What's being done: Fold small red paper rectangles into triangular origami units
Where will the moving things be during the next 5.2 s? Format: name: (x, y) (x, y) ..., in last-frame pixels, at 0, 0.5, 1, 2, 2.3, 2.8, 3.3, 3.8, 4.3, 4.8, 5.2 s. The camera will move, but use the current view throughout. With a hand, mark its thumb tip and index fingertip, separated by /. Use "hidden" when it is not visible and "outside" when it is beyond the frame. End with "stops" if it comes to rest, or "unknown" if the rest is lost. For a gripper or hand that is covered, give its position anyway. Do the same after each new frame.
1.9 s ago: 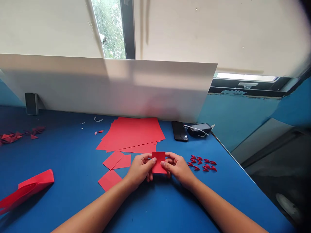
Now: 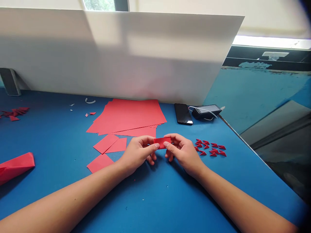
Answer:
left hand: (162, 145)/(159, 147) (161, 144)/(159, 146) (159, 141)/(159, 147) (158, 141)/(159, 146) (158, 141)/(158, 146) (158, 140)/(159, 146) (157, 141)/(157, 148) stops
right hand: (164, 143)/(164, 138) (165, 141)/(164, 146) (165, 143)/(164, 146) (165, 142)/(163, 146) (164, 143)/(163, 146) (164, 142)/(163, 147) (165, 143)/(163, 147) (165, 143)/(165, 148) stops

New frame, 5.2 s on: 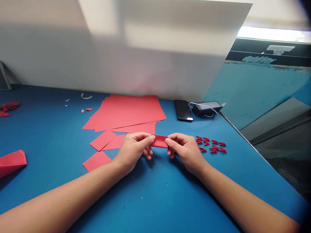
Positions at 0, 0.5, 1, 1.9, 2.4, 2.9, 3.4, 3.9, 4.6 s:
small red paper rectangle: (160, 141) (161, 142) (161, 144) (157, 145) (157, 153) (158, 147) (162, 143) (162, 145) (161, 146)
left hand: (155, 137)/(156, 142) (155, 137)/(156, 143) (158, 140)/(158, 144) (162, 147)/(162, 151) (162, 154)/(157, 159) (164, 148)/(163, 154) (160, 142)/(156, 149) (162, 142)/(159, 148) (157, 137)/(157, 144)
right hand: (166, 140)/(166, 145) (166, 140)/(167, 145) (166, 142)/(167, 147) (164, 143)/(163, 148) (160, 150)/(162, 155) (162, 146)/(165, 153) (165, 141)/(167, 148) (165, 142)/(168, 149) (163, 143)/(166, 150)

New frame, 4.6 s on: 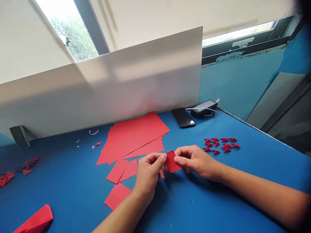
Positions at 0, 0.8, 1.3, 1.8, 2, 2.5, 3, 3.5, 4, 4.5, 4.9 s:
small red paper rectangle: (172, 162) (170, 161) (170, 158) (171, 154) (172, 154) (172, 151) (179, 160) (177, 167) (175, 167) (177, 169) (182, 159)
left hand: (166, 154)/(168, 161) (162, 152)/(164, 161) (171, 156)/(172, 167) (173, 159)/(174, 167) (172, 159)/(172, 170) (171, 157)/(170, 165) (174, 162)/(174, 167) (176, 163)/(176, 164) (172, 160)/(172, 167) (173, 162)/(174, 169) (166, 154)/(165, 161)
right hand: (173, 159)/(178, 164) (173, 158)/(179, 164) (173, 156)/(177, 161) (174, 152)/(178, 158) (174, 151)/(179, 157) (175, 150)/(179, 157) (174, 160)/(173, 153) (174, 162)/(174, 155) (174, 161)/(176, 155) (174, 161)/(181, 156) (178, 153)/(185, 149)

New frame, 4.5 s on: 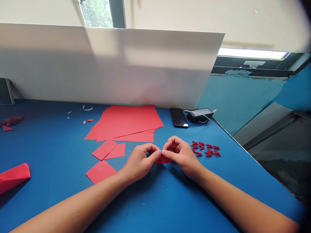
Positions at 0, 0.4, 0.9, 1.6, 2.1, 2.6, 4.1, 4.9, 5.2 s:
small red paper rectangle: (163, 159) (170, 151) (163, 158) (158, 151) (162, 154) (159, 160) (157, 157) (161, 159) (165, 159)
left hand: (161, 151)/(160, 158) (156, 144)/(154, 150) (161, 151)/(161, 157) (156, 144)/(153, 150) (161, 150)/(160, 155) (161, 152)/(159, 160) (159, 149)/(155, 156) (159, 152)/(157, 159) (160, 151)/(156, 159)
right hand: (163, 151)/(169, 148) (168, 145)/(175, 143) (162, 152)/(168, 151) (168, 144)/(178, 144) (163, 148)/(167, 146) (160, 153)/(164, 151) (167, 144)/(172, 145) (162, 153)/(169, 149) (163, 152)/(174, 147)

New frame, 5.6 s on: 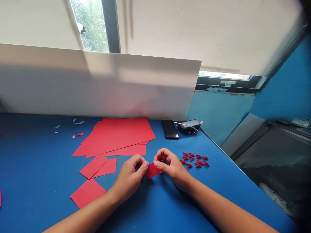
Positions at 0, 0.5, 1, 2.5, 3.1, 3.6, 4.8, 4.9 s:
small red paper rectangle: (154, 170) (155, 170) (155, 171) (155, 172) (156, 189) (156, 196) (159, 177) (160, 177)
tiny red folded paper piece: hidden hidden hidden (175, 111) (161, 172) (159, 177) (223, 160) (226, 159)
left hand: (149, 162)/(145, 171) (149, 161)/(149, 165) (151, 164)/(150, 172) (150, 165)/(151, 174) (154, 179)/(160, 171) (158, 176)/(161, 182) (158, 178)/(159, 169) (157, 178)/(159, 173)
right hand: (154, 164)/(158, 160) (154, 163)/(159, 156) (173, 120)/(171, 120) (174, 113)/(175, 113) (160, 174)/(160, 174) (160, 184)/(159, 178) (208, 151)/(214, 142) (199, 153)/(198, 146)

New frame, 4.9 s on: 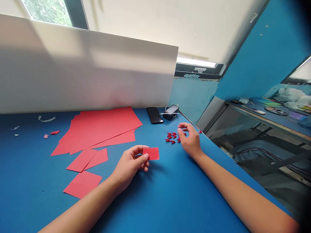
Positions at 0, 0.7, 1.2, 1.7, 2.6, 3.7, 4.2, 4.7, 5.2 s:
small red paper rectangle: (151, 153) (139, 147) (141, 148) (140, 148) (139, 148) (138, 147) (137, 142) (138, 143) (135, 142)
tiny red folded paper piece: (200, 132) (200, 132) (200, 132) (197, 129) (178, 113) stops
left hand: (149, 155)/(150, 151) (137, 142)/(138, 150) (136, 142)/(135, 153) (138, 142)/(134, 154) (138, 141)/(139, 147) (135, 141)/(134, 150) (137, 141)/(138, 146) (136, 142)/(136, 144) (134, 142)/(134, 143)
right hand: (180, 130)/(179, 125) (138, 142)/(138, 146) (142, 138)/(144, 144) (200, 129)/(200, 126) (134, 143)/(135, 148) (139, 140)/(139, 142) (138, 144)/(137, 141) (139, 149)/(137, 141) (137, 146)/(137, 145)

